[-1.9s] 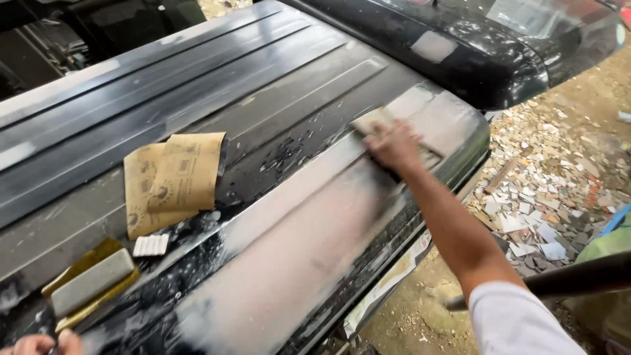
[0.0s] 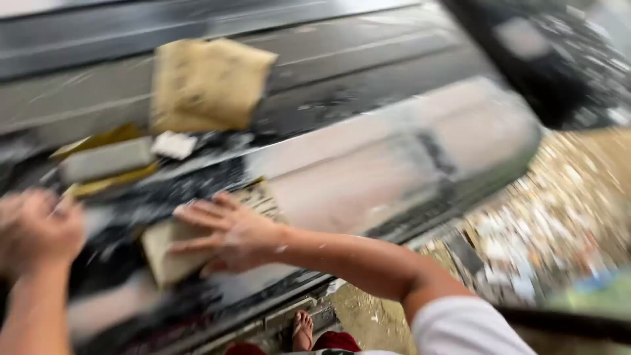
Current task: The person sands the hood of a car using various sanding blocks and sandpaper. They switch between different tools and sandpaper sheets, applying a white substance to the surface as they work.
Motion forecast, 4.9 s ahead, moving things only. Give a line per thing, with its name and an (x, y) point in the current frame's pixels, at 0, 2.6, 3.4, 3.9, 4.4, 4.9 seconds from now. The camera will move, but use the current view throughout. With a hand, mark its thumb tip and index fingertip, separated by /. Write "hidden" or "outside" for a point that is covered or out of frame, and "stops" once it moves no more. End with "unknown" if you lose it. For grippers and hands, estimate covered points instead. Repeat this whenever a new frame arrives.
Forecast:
long sanding block with sandpaper: (209, 235) (219, 303) (296, 263) (323, 259) (307, 273) (331, 260)
left hand: (65, 206)/(53, 211) (51, 210)/(38, 214) (73, 198)/(70, 211) (56, 199)/(51, 219) (39, 197)/(30, 213) (45, 197)/(39, 219)
right hand: (217, 272)/(182, 247) (218, 298)/(212, 285) (302, 263)/(296, 260) (312, 270)/(313, 253) (286, 283)/(284, 275) (309, 272)/(302, 275)

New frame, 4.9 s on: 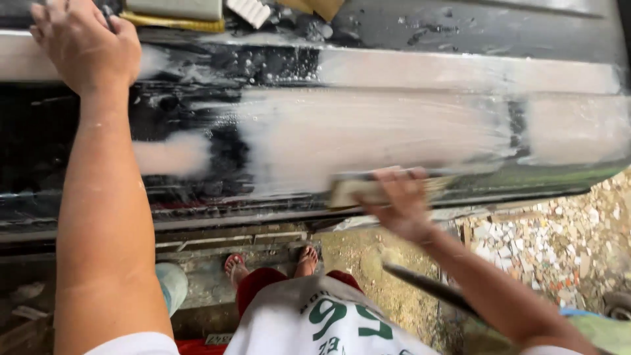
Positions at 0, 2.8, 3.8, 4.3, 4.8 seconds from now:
long sanding block with sandpaper: (385, 189) hidden hidden (393, 116) (358, 162)
yellow sponge: hidden hidden hidden (143, 328) (236, 178)
left hand: (110, 12)/(101, 33) (85, 300)/(91, 301) (168, 292)/(173, 292) (156, 333)/(156, 320) (286, 197)/(276, 171)

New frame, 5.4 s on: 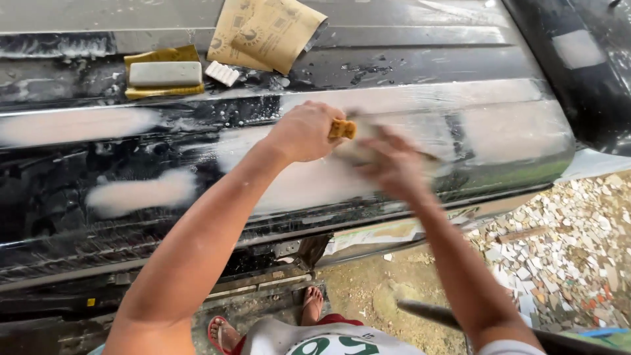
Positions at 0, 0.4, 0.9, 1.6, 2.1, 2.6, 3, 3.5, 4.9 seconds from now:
long sanding block with sandpaper: (385, 148) (326, 158) (341, 154) (328, 194) (266, 213) (267, 213) (266, 204) (296, 212) (333, 221)
yellow sponge: (340, 129) (379, 135) (109, 113) (130, 122) (140, 119) (139, 119) (138, 118) (140, 118) (308, 150)
left hand: (341, 143)/(343, 134) (370, 148)/(370, 139) (122, 124)/(107, 93) (137, 124)/(110, 102) (138, 125)/(112, 108) unknown
right hand: (361, 173)/(360, 144) (315, 186)/(310, 158) (334, 181)/(321, 157) (314, 209)/(304, 189) (257, 219)/(235, 221) (255, 224)/(236, 224) (254, 218)/(233, 216) (275, 225)/(260, 219) (345, 185)/(312, 194)

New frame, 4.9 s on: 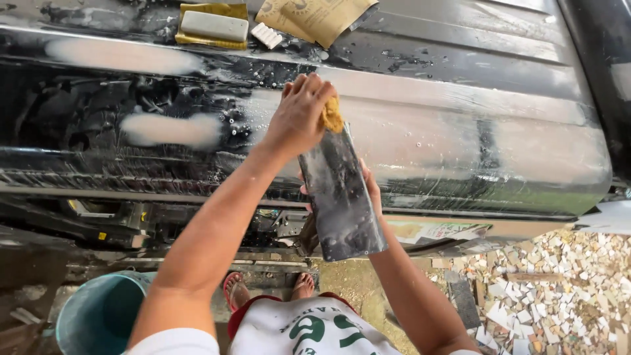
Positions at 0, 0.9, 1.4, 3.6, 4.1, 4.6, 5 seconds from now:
long sanding block with sandpaper: (340, 192) (330, 200) (337, 168) (302, 152) (328, 145) (361, 158) (372, 174)
yellow sponge: (331, 114) (350, 199) (132, 66) (140, 73) (141, 70) (145, 74) (136, 70)
left hand: (332, 129)/(342, 110) (339, 189)/(356, 179) (140, 71)/(117, 49) (149, 85)/(123, 50) (146, 83)/(125, 55) (147, 82)/(128, 57) (139, 83)/(126, 52)
right hand: (359, 159)/(326, 162) (363, 162)/(322, 165) (319, 191)/(314, 160) (289, 151)/(285, 135) (302, 165)/(303, 139) (331, 175)/(340, 151) (340, 182)/(332, 174)

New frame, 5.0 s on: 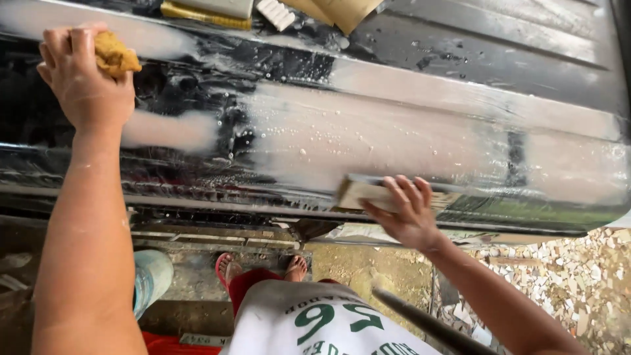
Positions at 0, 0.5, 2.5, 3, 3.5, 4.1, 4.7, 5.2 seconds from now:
long sanding block with sandpaper: (396, 197) (380, 191) (555, 181) (548, 181) (518, 167) (391, 200) (372, 150) (481, 158)
yellow sponge: (114, 55) (109, 57) hidden hidden (105, 59) (115, 65) (113, 62) (114, 69)
right hand: (357, 200)/(352, 197) (345, 197)/(343, 194) (509, 178)/(542, 172) (507, 180)/(536, 172) (498, 174)/(508, 161) (363, 199)/(376, 187) (350, 173)/(345, 148) (460, 163)/(462, 143)

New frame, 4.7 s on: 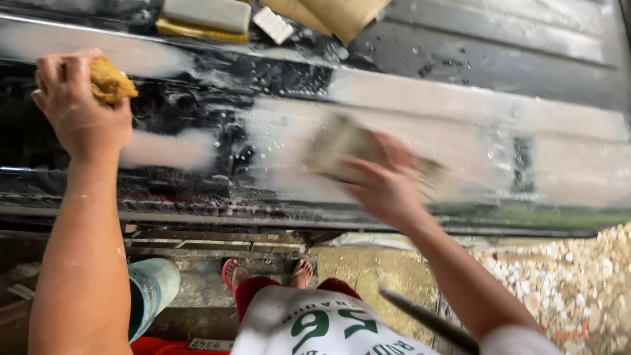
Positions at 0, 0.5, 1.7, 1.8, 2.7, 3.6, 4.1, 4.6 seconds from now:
long sanding block with sandpaper: (373, 160) (484, 167) (503, 159) (463, 149) (282, 127) (457, 164) (486, 150) (367, 136)
yellow sponge: (110, 81) (112, 87) hidden hidden (90, 98) (92, 102) hidden hidden
right hand: (351, 184)/(345, 159) (463, 171)/(465, 151) (471, 183)/(471, 152) (441, 179)/(436, 148) (273, 166)/(257, 131) (432, 188)/(431, 157) (451, 171)/(448, 141) (354, 165)/(341, 133)

